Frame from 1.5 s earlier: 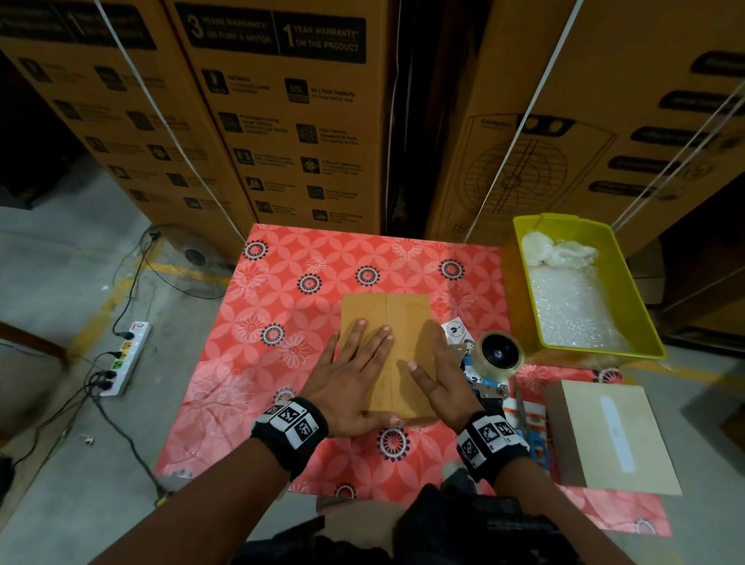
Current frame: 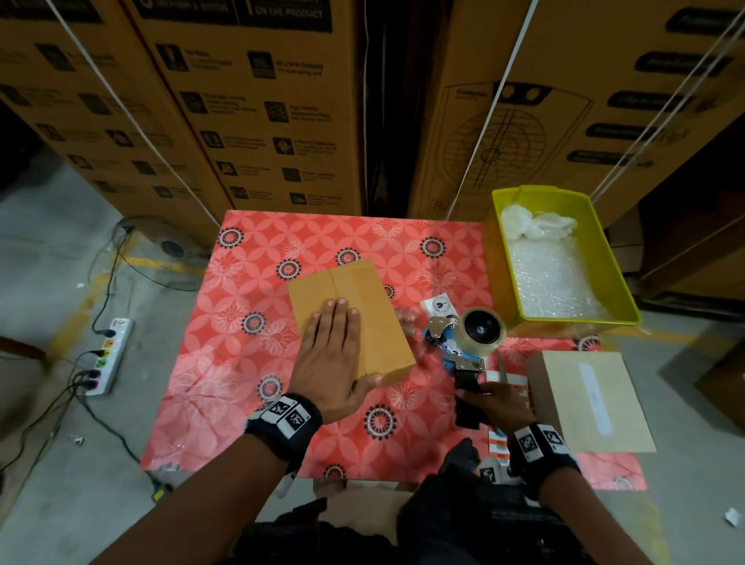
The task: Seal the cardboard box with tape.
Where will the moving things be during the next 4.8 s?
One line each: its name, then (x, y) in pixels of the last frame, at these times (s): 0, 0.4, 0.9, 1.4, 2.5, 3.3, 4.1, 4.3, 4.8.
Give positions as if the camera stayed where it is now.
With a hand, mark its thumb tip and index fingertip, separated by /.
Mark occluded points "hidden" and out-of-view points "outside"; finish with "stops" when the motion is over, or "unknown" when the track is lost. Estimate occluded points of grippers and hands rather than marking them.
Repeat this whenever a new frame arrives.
small brown cardboard box: (352, 330) (349, 324) (349, 313) (350, 309) (345, 304) (336, 307) (340, 307) (341, 305) (334, 307)
tape gun with clear tape roll: (470, 348) (469, 342) (453, 277) (414, 243) (287, 195) (287, 231) (291, 219) (293, 213) (320, 223)
left hand: (381, 371)/(350, 312) (380, 364)/(349, 303) (382, 354)/(352, 295) (391, 347)/(359, 294) (387, 338)/(358, 293) (382, 338)/(354, 294) (383, 337)/(357, 293) (383, 336)/(358, 292) (384, 341)/(367, 294)
right hand: (457, 397)/(465, 402) (453, 359)/(455, 369) (442, 314)/(441, 319) (419, 289)/(421, 292) (307, 205)/(313, 202) (315, 241)/(319, 244) (320, 221)/(323, 220) (325, 216)/(325, 216) (339, 270)/(352, 268)

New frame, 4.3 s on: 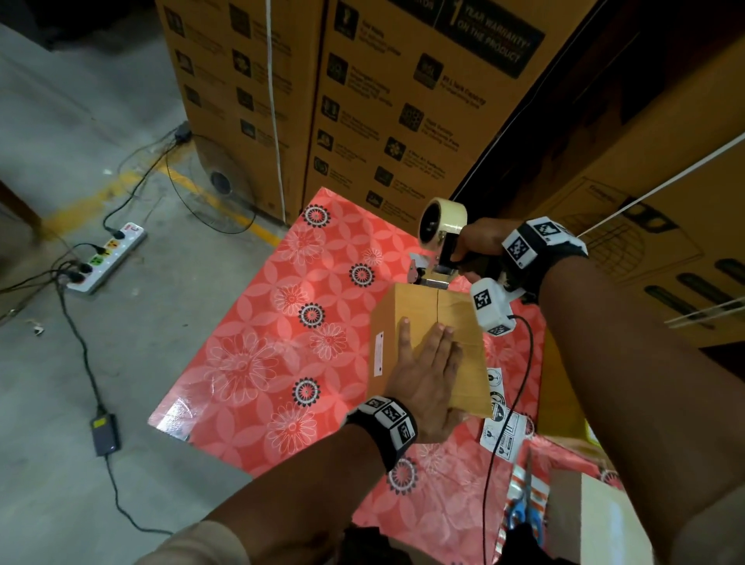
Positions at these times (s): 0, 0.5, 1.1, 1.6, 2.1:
tape gun with clear tape roll: (441, 247) (466, 271) (468, 289) (467, 293) (466, 311)
left hand: (467, 405)/(448, 343) (459, 406)/(453, 348) (456, 413)/(453, 353) (423, 421)/(404, 299) (421, 418)/(409, 302)
right hand: (457, 259)/(460, 260) (450, 320)/(458, 320) (455, 338)/(461, 334) (447, 342)/(454, 338) (448, 363)/(454, 361)

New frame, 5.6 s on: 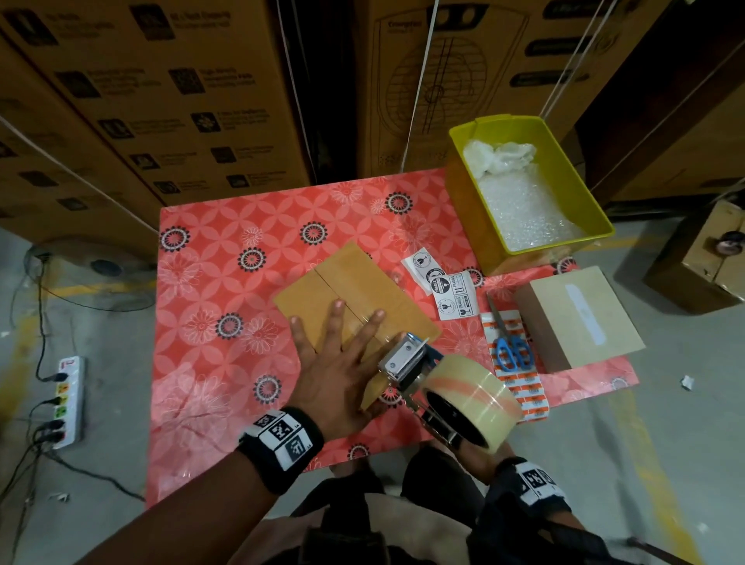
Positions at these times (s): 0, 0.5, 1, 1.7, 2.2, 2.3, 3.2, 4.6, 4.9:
small brown cardboard box: hidden hidden (324, 273) (285, 242) (326, 285) (333, 289) (326, 301) (332, 294) (333, 294)
tape gun with clear tape roll: (448, 398) (414, 347) (363, 271) (251, 166) (316, 218) (326, 225) (327, 230) (349, 250) (351, 251)

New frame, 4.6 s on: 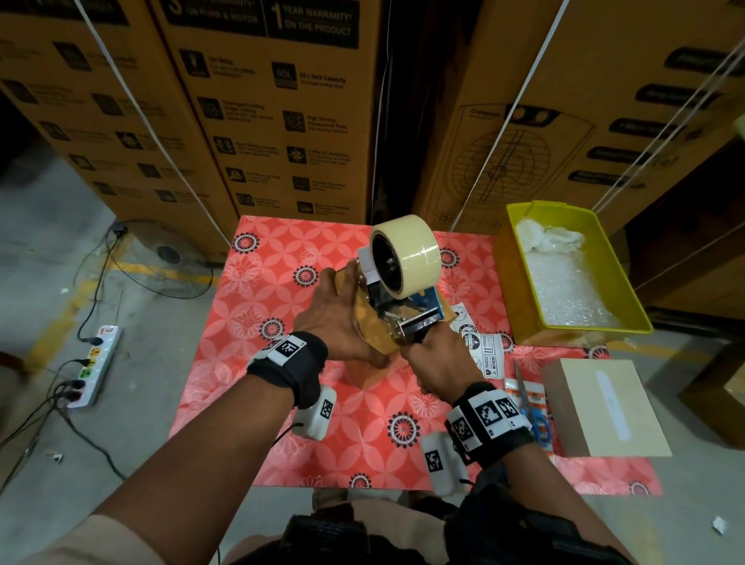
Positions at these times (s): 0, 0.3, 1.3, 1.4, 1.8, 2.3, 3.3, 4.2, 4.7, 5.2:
tape gun with clear tape roll: (404, 285) (405, 287) (409, 294) (410, 294) (414, 300) (415, 302) (424, 317) (447, 355) hidden hidden
left hand: (388, 368)/(357, 263) (386, 367)/(357, 261) (385, 365)/(354, 259) (385, 367)/(353, 260) (383, 365)/(352, 260) (401, 361)/(349, 270) (397, 365)/(353, 267) (389, 367)/(397, 275) unknown
right hand: (410, 351)/(417, 361) (409, 352)/(416, 359) (415, 362)/(424, 372) (416, 362)/(427, 371) (419, 368)/(429, 376) (418, 370)/(427, 377) (427, 389)/(434, 395) (426, 404)/(429, 395) unknown

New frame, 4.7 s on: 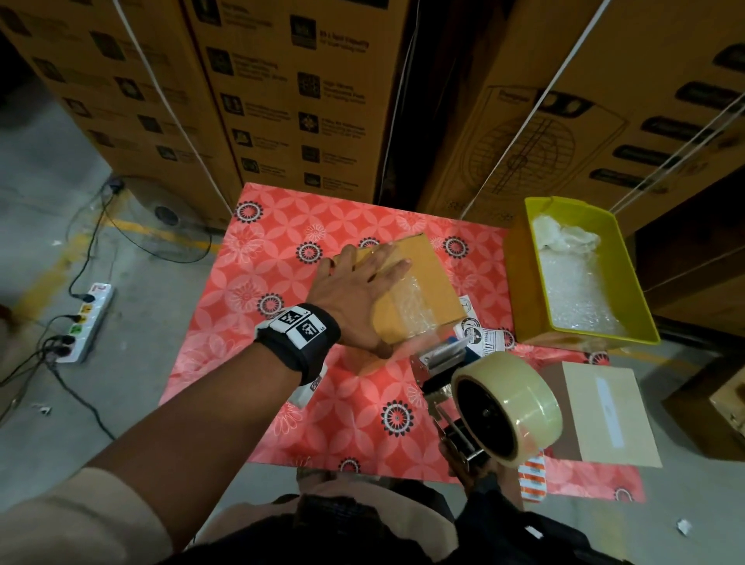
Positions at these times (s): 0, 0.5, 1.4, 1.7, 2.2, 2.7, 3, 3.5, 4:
small brown cardboard box: hidden hidden (367, 253) (370, 250) (364, 252) (393, 306) (404, 328) stops
tape gun with clear tape roll: hidden hidden (387, 223) (373, 193) (358, 181) (396, 244) (409, 266) (408, 263) (429, 307)

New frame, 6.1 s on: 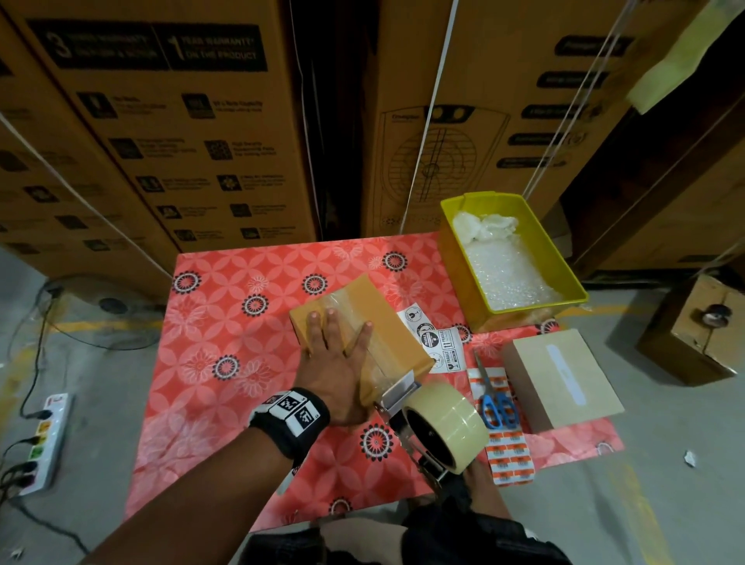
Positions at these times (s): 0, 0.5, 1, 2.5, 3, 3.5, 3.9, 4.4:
small brown cardboard box: hidden (345, 324) (318, 278) (357, 331) (362, 326) (347, 312) (319, 288) (318, 300)
tape gun with clear tape roll: (433, 431) (394, 348) (317, 228) (397, 321) (412, 343) (425, 362) (359, 274) (333, 248)
right hand: (501, 512)/(507, 520) (380, 387)/(373, 380) (326, 286)/(328, 291) (406, 387)/(419, 396) unknown

